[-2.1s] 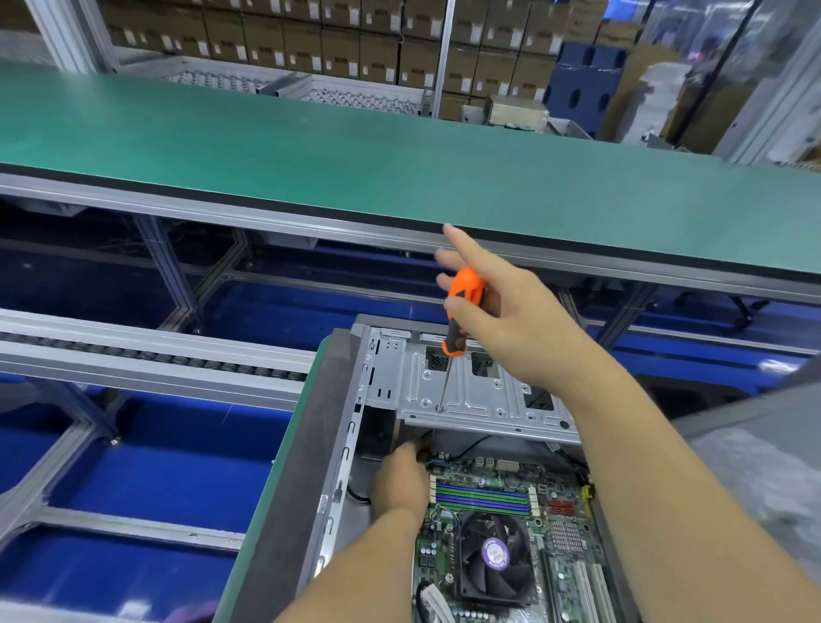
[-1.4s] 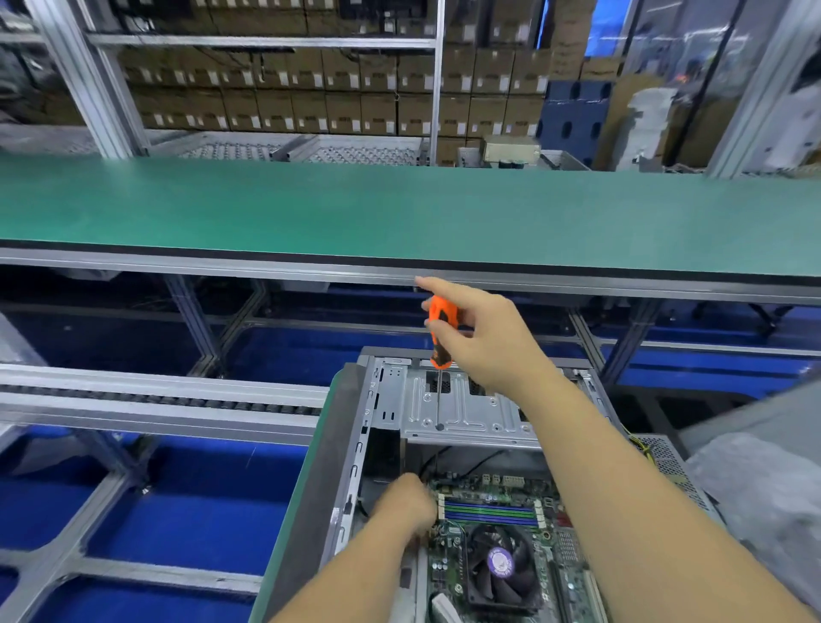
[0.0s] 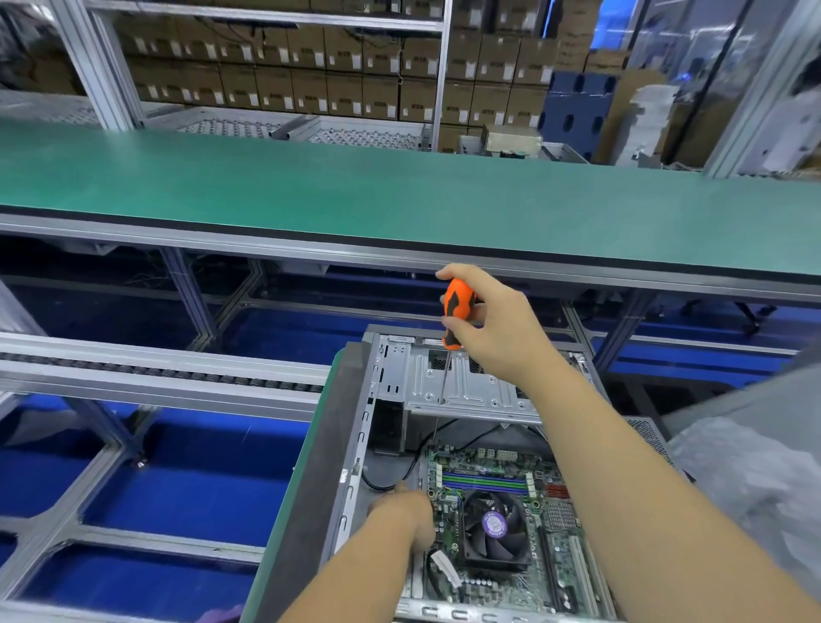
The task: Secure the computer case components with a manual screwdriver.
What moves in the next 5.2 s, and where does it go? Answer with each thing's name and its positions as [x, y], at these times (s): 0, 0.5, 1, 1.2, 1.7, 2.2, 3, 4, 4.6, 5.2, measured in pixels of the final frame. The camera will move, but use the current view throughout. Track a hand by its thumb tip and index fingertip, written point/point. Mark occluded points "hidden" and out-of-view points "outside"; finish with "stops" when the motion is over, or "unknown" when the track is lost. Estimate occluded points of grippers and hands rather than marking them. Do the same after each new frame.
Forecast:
left hand: [404, 524]/[405, 500] [407, 523]/[405, 490] [409, 524]/[410, 503] [410, 522]/[412, 504] [410, 522]/[410, 498] [410, 523]/[412, 493] [410, 524]/[413, 495] [411, 522]/[413, 503] [415, 522]/[416, 496] [408, 505]/[409, 484]
right hand: [444, 322]/[433, 276] [447, 303]/[450, 274] [446, 303]/[450, 268] [453, 305]/[451, 267] [445, 307]/[437, 259] [440, 300]/[434, 256] [452, 301]/[443, 260] [436, 295]/[432, 263] [442, 286]/[449, 249] [443, 317]/[451, 258]

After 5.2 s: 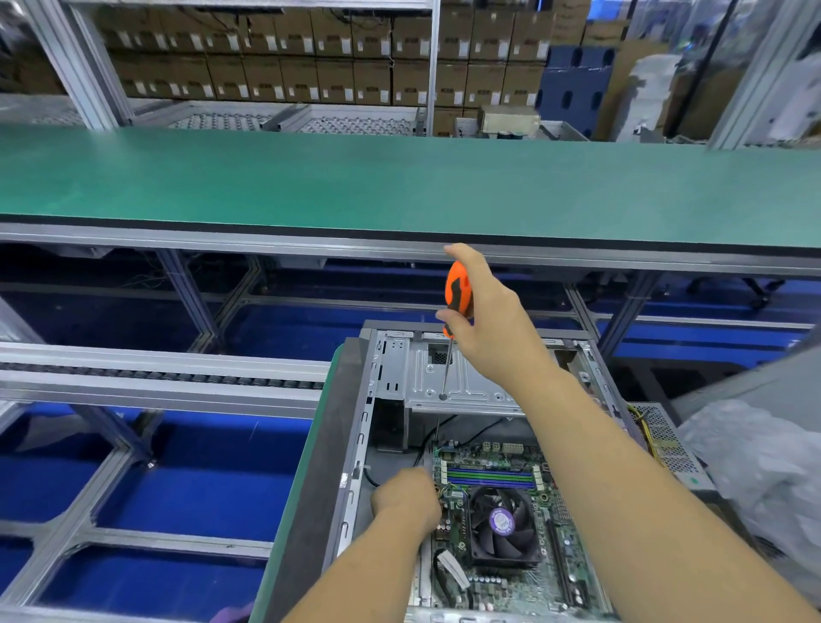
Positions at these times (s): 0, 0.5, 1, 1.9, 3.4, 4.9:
left hand: [413, 503]/[414, 481] [420, 496]/[428, 487] [420, 496]/[427, 484] [417, 497]/[428, 485] [449, 392]/[448, 391] [449, 392]/[448, 396]
right hand: [440, 312]/[445, 249] [442, 309]/[432, 250] [442, 306]/[435, 250] [437, 301]/[440, 269] [444, 308]/[435, 264] [434, 310]/[427, 265]

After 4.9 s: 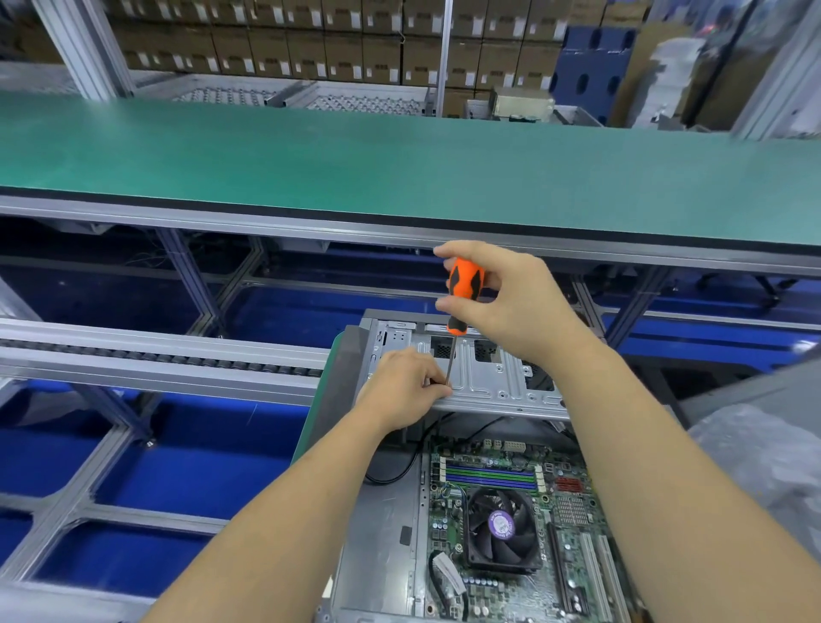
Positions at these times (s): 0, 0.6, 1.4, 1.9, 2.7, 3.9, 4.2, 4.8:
orange and black manual screwdriver: [459, 315] [463, 316] [462, 314] [464, 311] [464, 312] [475, 301] [476, 292] [466, 302]
left hand: [452, 388]/[450, 392] [452, 388]/[449, 392] [453, 386]/[450, 391] [452, 384]/[449, 390] [449, 382]/[451, 388] [440, 378]/[452, 378] [456, 424]/[443, 441] unknown
right hand: [440, 303]/[433, 254] [445, 303]/[440, 259] [440, 293]/[446, 253] [450, 293]/[458, 244] [445, 296]/[447, 229] [458, 297]/[472, 222] [456, 295]/[471, 214] [450, 301]/[461, 227]

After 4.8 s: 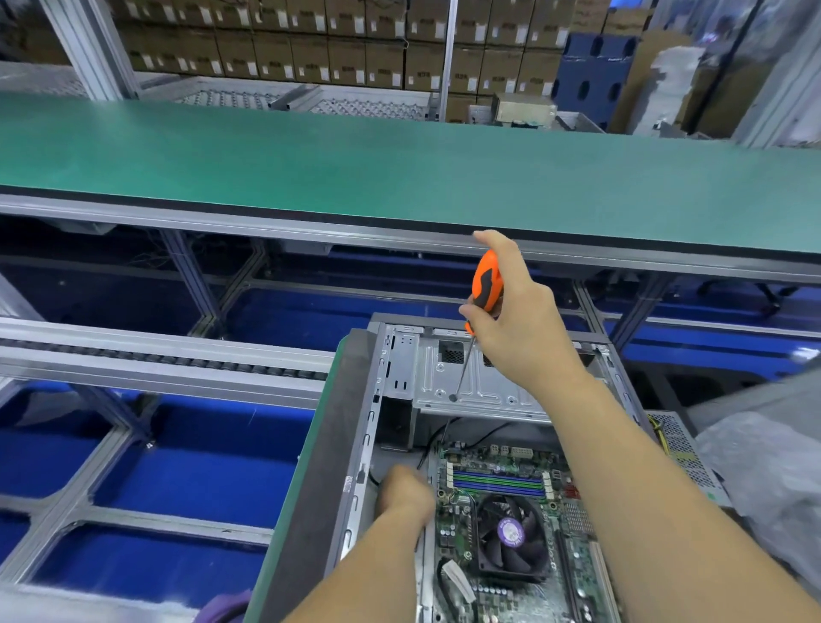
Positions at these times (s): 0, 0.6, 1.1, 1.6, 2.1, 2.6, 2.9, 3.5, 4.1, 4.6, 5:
orange and black manual screwdriver: [480, 307] [473, 311] [460, 314] [459, 320] [469, 317] [472, 312] [475, 312] [472, 313] [472, 313] [470, 310] [478, 314]
right hand: [463, 306]/[476, 231] [457, 312]/[468, 245] [450, 307]/[447, 233] [450, 309]/[437, 261] [460, 306]/[455, 251] [460, 302]/[461, 237] [471, 307]/[464, 239] [465, 305]/[456, 243] [461, 300]/[459, 236] [457, 297]/[455, 235] [456, 303]/[467, 263]

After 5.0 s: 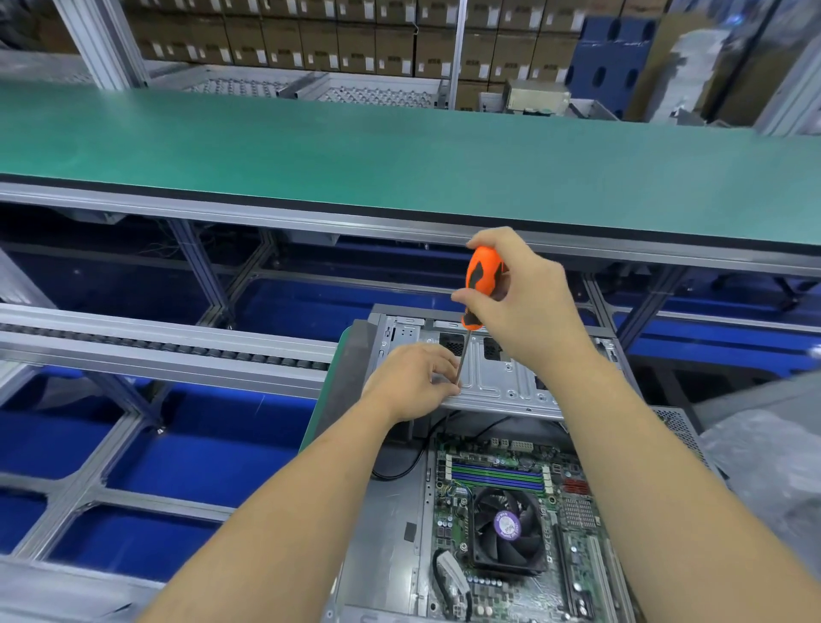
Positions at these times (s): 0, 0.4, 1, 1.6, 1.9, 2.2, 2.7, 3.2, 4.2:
orange and black manual screwdriver: [476, 306] [475, 297] [484, 293] [511, 257] [519, 253] [529, 254] [707, 171] [673, 431] hidden
left hand: [457, 388]/[457, 389] [455, 387]/[457, 390] [462, 386]/[458, 384] [431, 394]/[427, 418] [455, 441]/[437, 425] [443, 426]/[449, 421] [480, 434]/[477, 456] [616, 387]/[610, 416] [640, 424]/[644, 432]
right hand: [453, 295]/[465, 254] [458, 299]/[475, 240] [467, 296]/[488, 230] [489, 258]/[528, 172] [499, 252]/[541, 164] [512, 252]/[556, 169] [692, 140]/[708, 107] [663, 406]/[670, 389] [652, 410]/[640, 411]

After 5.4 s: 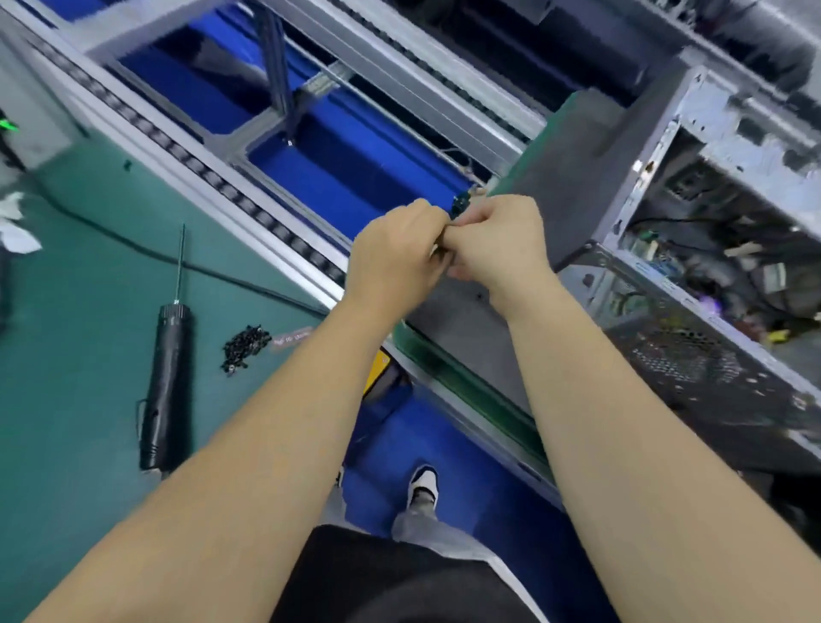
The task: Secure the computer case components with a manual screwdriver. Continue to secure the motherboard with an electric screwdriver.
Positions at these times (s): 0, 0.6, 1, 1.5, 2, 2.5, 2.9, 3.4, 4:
black corded electric screwdriver: [166, 372] [166, 372] [163, 353] [187, 269] [657, 203] [798, 261] [745, 252] [766, 244] [780, 256]
left hand: [435, 250]/[430, 246] [244, 334]/[243, 321] [197, 361]/[156, 353] [246, 222]/[246, 236] [748, 128]/[743, 166] outside [754, 219]/[770, 224] [789, 211]/[797, 212] [812, 232]/[810, 228]
right hand: [453, 250]/[455, 249] [235, 334]/[246, 328] [217, 337]/[225, 334] [253, 216]/[243, 197] [742, 113]/[726, 103] outside [743, 219]/[757, 206] [778, 225]/[816, 182] [794, 235]/outside

